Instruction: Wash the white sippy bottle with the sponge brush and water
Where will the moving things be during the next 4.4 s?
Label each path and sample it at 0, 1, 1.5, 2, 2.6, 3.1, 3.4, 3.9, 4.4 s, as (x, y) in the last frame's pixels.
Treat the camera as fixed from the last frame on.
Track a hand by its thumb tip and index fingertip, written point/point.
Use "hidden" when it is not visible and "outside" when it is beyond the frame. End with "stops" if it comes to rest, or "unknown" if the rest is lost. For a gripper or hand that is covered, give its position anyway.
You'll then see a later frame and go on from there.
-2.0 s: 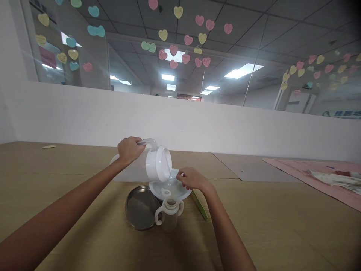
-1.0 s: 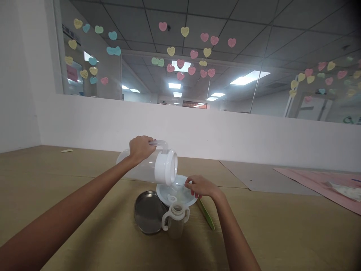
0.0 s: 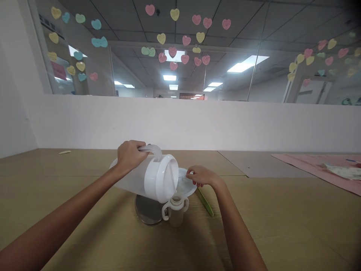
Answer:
clear plastic pitcher with white lid: (147, 177) (121, 174) (117, 178) stops
yellow sponge brush with green handle: (205, 202) (205, 202) (205, 202) (205, 202) (205, 202) (205, 202) (201, 194) (205, 164) (178, 180)
weighted straw with white disc: hidden hidden hidden hidden hidden (167, 187) (163, 189) (159, 184) (158, 184)
left hand: (143, 153)/(141, 158) (112, 153)/(108, 159) (101, 164)/(99, 171) (99, 175)/(84, 168) (185, 184)/(180, 190) (171, 187)/(174, 187) (167, 189)/(169, 190) (164, 186)/(164, 183) (161, 183)/(163, 183)
right hand: (188, 176)/(188, 178) (189, 175)/(189, 177) (189, 176)/(189, 178) (193, 174)/(194, 176) (199, 172)/(199, 174) (203, 183)/(206, 188) (204, 200)/(205, 198) (210, 177)/(207, 180) (188, 185)/(188, 187)

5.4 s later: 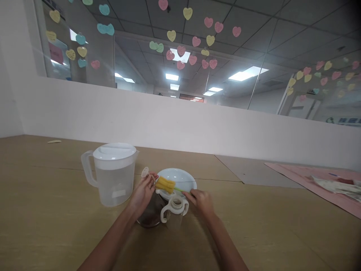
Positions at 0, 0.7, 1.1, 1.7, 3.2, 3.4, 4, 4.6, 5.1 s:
yellow sponge brush with green handle: (175, 189) (188, 179) (189, 179) (184, 188) (181, 182) (177, 187) (179, 186) (178, 188) (178, 190)
clear bottle cap: hidden hidden hidden (160, 188) (155, 178) (161, 184) stops
weighted straw with white disc: (149, 176) (147, 188) hidden hidden hidden hidden hidden hidden hidden
left hand: (151, 176)/(153, 176) (146, 190)/(144, 192) (148, 190)/(146, 194) (160, 190)/(160, 189) (151, 180)/(153, 172) (153, 180)/(158, 173) (163, 187)/(163, 176) stops
right hand: (186, 192)/(191, 200) (197, 187)/(193, 184) (197, 184)/(198, 182) (193, 189)/(192, 188) (192, 186)/(190, 184) (189, 190)/(187, 189) (190, 188)/(190, 195) (191, 190)/(191, 199) (189, 191)/(190, 199)

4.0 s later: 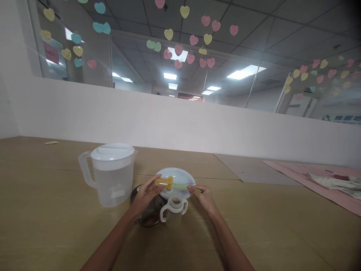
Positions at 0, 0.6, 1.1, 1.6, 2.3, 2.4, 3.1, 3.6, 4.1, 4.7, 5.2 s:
yellow sponge brush with green handle: (178, 185) (177, 187) (177, 189) (177, 185) (192, 172) (192, 172) (198, 171) (196, 179) (195, 183) (196, 186) (191, 189)
clear bottle cap: (163, 182) (162, 182) (162, 184) (162, 180) (149, 189) (149, 190) hidden hidden hidden hidden hidden
left hand: (162, 186)/(162, 175) (162, 186)/(162, 174) (162, 189)/(162, 175) (159, 185)/(160, 171) (148, 192)/(149, 180) (148, 194)/(151, 182) (152, 190)/(156, 182) (153, 191)/(159, 185) (154, 191)/(160, 187) (164, 194)/(168, 192) (167, 197)/(171, 193)
right hand: (189, 187)/(189, 194) (189, 189)/(190, 197) (188, 190)/(189, 198) (190, 187)/(191, 195) (200, 181)/(199, 181) (200, 180)/(200, 181) (208, 180)/(208, 182) (208, 181)/(210, 180) (202, 181)/(203, 181) (212, 177)/(209, 183) (205, 178)/(204, 185)

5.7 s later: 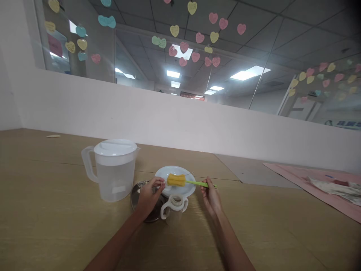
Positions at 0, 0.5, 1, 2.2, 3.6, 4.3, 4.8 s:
left hand: (164, 184)/(164, 183) (163, 183)/(163, 179) (160, 182)/(164, 180) (163, 181)/(164, 175) (160, 183)/(161, 183) (150, 192)/(156, 194) (166, 190)/(165, 187)
right hand: (208, 177)/(206, 182) (207, 177)/(206, 181) (208, 177)/(204, 180) (205, 178)/(203, 181) (205, 177)/(201, 180) (196, 181)/(193, 184) (205, 177)/(199, 184)

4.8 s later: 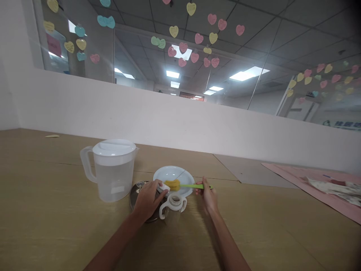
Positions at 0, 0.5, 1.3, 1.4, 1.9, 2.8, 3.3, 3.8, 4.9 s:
sippy bottle with white handles: (174, 209) (174, 209) (174, 209) (174, 209) (174, 209) (174, 209) (174, 209) (174, 209) (157, 182)
yellow sponge brush with green handle: (186, 186) (189, 177) (187, 183) (187, 184) (187, 185) (188, 187) (190, 186) (195, 183) (192, 184)
white screw collar ring: (164, 188) (165, 184) (164, 180) (165, 180) (151, 192) (148, 204) stops
left hand: (165, 190)/(163, 187) (164, 189)/(161, 183) (163, 187)/(165, 177) (165, 187)/(165, 177) (156, 192)/(154, 189) (151, 201)/(147, 203) (153, 194)/(151, 197) (174, 203)/(173, 194) (164, 184)/(168, 172)
right hand: (203, 177)/(197, 184) (207, 176)/(201, 181) (204, 176)/(200, 182) (204, 177)/(200, 183) (205, 177)/(201, 184) (206, 178)/(202, 185) (208, 179)/(205, 185) (212, 182)/(211, 185) (209, 176)/(205, 183)

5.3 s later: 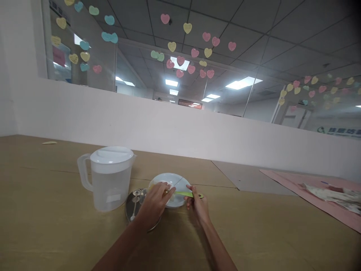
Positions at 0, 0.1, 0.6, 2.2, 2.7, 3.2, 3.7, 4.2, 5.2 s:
sippy bottle with white handles: (160, 189) (159, 189) (155, 188) (149, 187) (184, 224) (181, 226) stops
yellow sponge brush with green handle: (182, 193) (181, 193) (177, 195) hidden (194, 194) (196, 204) stops
thin wire straw brush: (178, 182) (178, 182) (178, 182) (178, 182) (178, 182) (178, 182) (167, 196) (189, 159) (163, 185)
clear silicone nipple: (142, 193) (142, 193) (142, 193) (142, 193) (142, 193) (146, 189) (149, 185) (153, 181) (161, 191)
left hand: (167, 197)/(177, 189) (166, 197)/(176, 189) (162, 195)/(171, 187) (157, 190)/(160, 178) (188, 234)/(184, 203) (142, 193)/(142, 196) (135, 201)/(137, 203) (154, 183)/(157, 182) (164, 193)/(168, 197)

